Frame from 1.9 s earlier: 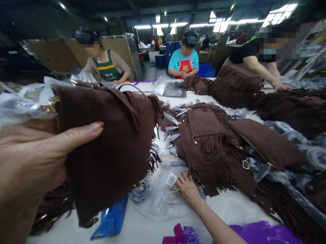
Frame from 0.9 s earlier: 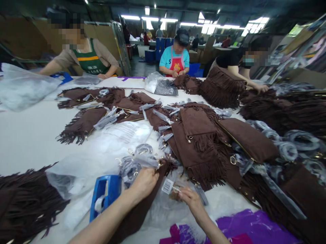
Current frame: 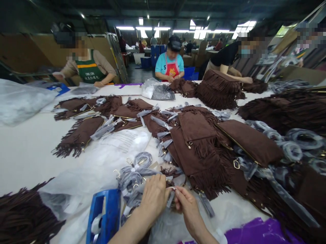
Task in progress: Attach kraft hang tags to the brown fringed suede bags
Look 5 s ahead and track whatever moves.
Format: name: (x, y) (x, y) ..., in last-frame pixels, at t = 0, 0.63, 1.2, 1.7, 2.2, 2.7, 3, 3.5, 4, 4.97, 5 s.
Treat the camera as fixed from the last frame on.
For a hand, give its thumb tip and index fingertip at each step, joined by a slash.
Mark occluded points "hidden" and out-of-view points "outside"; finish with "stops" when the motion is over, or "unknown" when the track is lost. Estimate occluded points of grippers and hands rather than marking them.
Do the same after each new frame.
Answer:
left hand: (165, 189)/(166, 187) (164, 187)/(167, 183) (163, 187)/(164, 183) (163, 188)/(164, 181) (163, 187)/(164, 181) (164, 188)/(165, 181) (161, 183)/(164, 183) (166, 187)/(165, 186) stops
right hand: (176, 190)/(172, 192) (177, 181)/(174, 184) (175, 179)/(172, 181) (171, 187)/(167, 186) (171, 187)/(167, 186) (170, 185)/(166, 187) (170, 185)/(167, 188) (170, 187)/(170, 191) stops

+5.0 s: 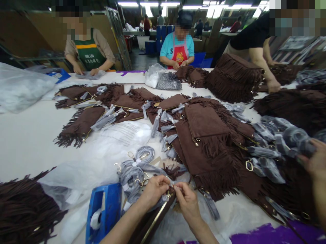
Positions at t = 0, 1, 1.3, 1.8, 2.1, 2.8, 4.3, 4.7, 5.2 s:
brown fringed suede bag: (154, 218) (157, 218) (159, 216) (158, 213) (157, 213) (157, 217) (166, 220) (170, 221) (167, 217)
kraft hang tag with string: hidden (180, 207) (181, 206) (181, 204) (181, 204) (181, 204) (195, 197) (187, 195) (181, 192)
left hand: (168, 187)/(169, 185) (167, 182)/(169, 186) (163, 174)/(164, 178) (162, 170)/(162, 174) (163, 170)/(163, 173) (170, 179)/(171, 181) (176, 179)/(177, 182) (180, 200)/(186, 199) (185, 209)/(190, 192)
right hand: (176, 187)/(174, 191) (178, 188)/(176, 188) (177, 181)/(173, 179) (172, 180)/(168, 186) (172, 180)/(170, 187) (174, 179)/(173, 184) (192, 191)/(190, 193) (183, 191)/(180, 191) (184, 186)/(179, 189)

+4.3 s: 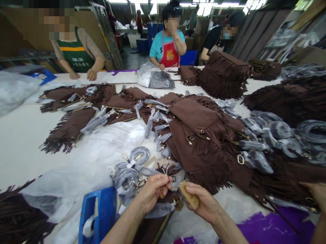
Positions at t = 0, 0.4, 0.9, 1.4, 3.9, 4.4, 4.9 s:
kraft hang tag with string: (189, 195) (181, 194) (175, 191) (173, 189) hidden hidden hidden
brown fringed suede bag: (196, 115) (196, 115) (196, 115) (196, 115) (196, 110) (173, 152) (124, 222)
left hand: (170, 178)/(172, 181) (174, 199)/(180, 197) (179, 208)/(184, 190) (175, 189)/(175, 184) unknown
right hand: (186, 188)/(184, 191) (177, 189)/(175, 189) (177, 185)/(174, 188) (180, 186)/(176, 193) (182, 120)/(183, 114) (194, 156)/(186, 155) (155, 235)/(149, 233)

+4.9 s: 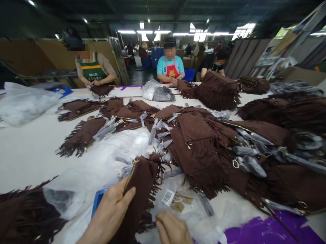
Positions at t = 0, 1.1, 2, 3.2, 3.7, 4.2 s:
brown fringed suede bag: (139, 195) (157, 199) (157, 209) (161, 199) (157, 204) (152, 210)
kraft hang tag with string: (178, 206) (182, 199) (185, 203) hidden (195, 214) (186, 211)
left hand: (139, 188)/(143, 180) (155, 199)/(156, 188) (178, 196)/(181, 198) (184, 211)/(182, 216) (180, 207)/(183, 208) (176, 215)/(180, 206)
right hand: (158, 223)/(153, 224) (190, 193)/(190, 197) (189, 190)/(188, 195) (185, 216)/(178, 212) (196, 202)/(191, 211) (180, 195)/(178, 204)

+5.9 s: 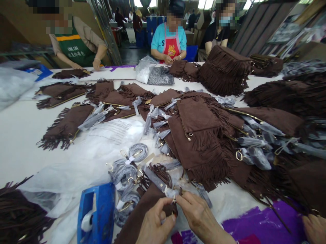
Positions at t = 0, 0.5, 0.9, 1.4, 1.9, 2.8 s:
left hand: (174, 216)/(174, 204) (170, 207)/(174, 208) (171, 203)/(171, 208) (168, 205)/(167, 209) (162, 200)/(160, 208) (168, 199)/(172, 205)

